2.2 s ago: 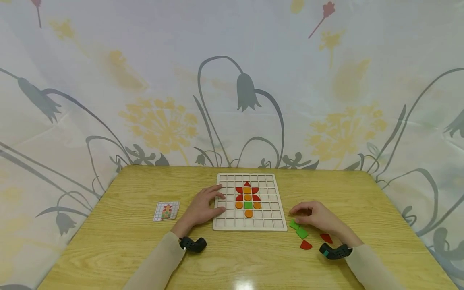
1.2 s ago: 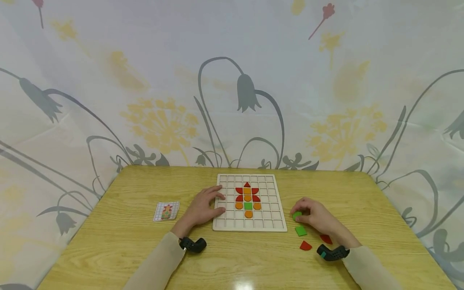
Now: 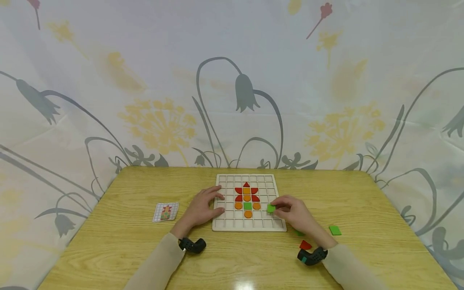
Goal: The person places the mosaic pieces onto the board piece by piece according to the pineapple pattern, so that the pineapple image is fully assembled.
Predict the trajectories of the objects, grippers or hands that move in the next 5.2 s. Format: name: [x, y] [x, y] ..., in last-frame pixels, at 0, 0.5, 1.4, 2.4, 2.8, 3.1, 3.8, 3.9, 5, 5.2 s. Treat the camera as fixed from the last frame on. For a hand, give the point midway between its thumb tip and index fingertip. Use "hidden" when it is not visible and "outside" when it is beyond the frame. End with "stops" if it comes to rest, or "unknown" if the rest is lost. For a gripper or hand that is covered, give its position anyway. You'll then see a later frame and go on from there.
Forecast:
green square tile: [271, 209] [259, 215] stops
green square tile: [300, 233] hidden hidden [299, 231] [300, 229] [299, 222] [291, 214] [290, 213] [248, 211] [241, 214]
right hand: [273, 208] [262, 214] [261, 215] [298, 227] [299, 227] [299, 220] [292, 213] [290, 212] [252, 211] [244, 212]

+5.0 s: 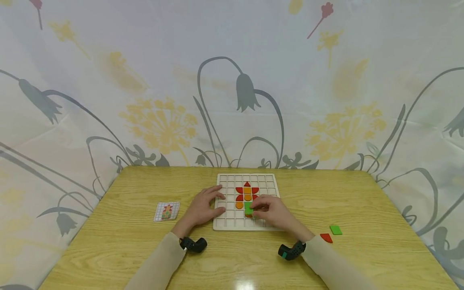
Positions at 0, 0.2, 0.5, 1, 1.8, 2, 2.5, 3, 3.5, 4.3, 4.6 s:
green square tile: [249, 210] [242, 214] stops
green square tile: [336, 230] [336, 230] [336, 230] [336, 230] [336, 230] [336, 230] [336, 230] [334, 229] [335, 230] [325, 217] [307, 210]
right hand: [252, 210] [245, 212] [243, 212] [242, 213] [276, 201] [298, 201] [329, 220] [332, 225] [331, 228] [323, 213] [306, 209]

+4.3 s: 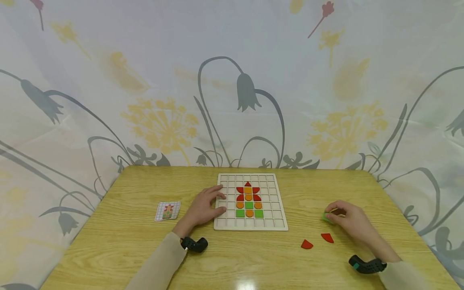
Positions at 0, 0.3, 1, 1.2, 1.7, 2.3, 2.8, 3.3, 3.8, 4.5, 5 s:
green square tile: [326, 217] [308, 210] [263, 217] [255, 220] [251, 223] stops
red quarter-circle tile: [327, 238] [327, 238] [327, 238] [327, 238] [327, 238] [327, 238] [327, 238] [327, 238] [327, 238] [326, 237] [325, 227]
right hand: [324, 213] [307, 209] [264, 218] [256, 220] [253, 223] [253, 222] [257, 219] [298, 214] [324, 228] [326, 234] [321, 224]

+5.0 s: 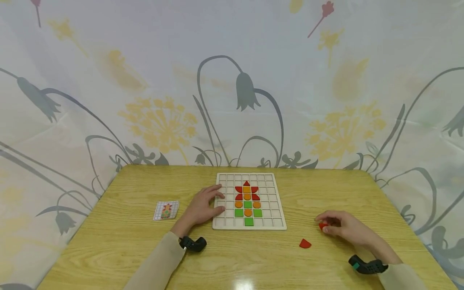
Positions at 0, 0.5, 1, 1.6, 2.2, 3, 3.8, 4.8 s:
red quarter-circle tile: [323, 226] [306, 218] [276, 216] [259, 221] stops
right hand: [319, 224] [304, 217] [279, 217] [262, 219] [263, 221] [260, 222] [260, 219] [297, 223]

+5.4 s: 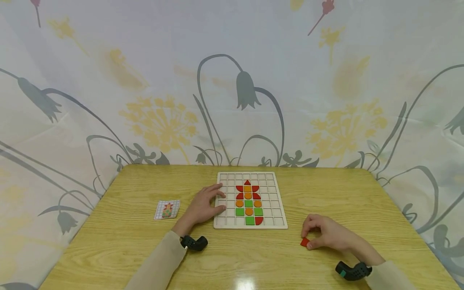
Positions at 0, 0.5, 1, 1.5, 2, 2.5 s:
red quarter-circle tile: [305, 242] [301, 226] [271, 216] [248, 215] [242, 219] [241, 220]
right hand: [305, 240] [301, 227] [272, 215] [248, 213] [240, 215] [241, 217]

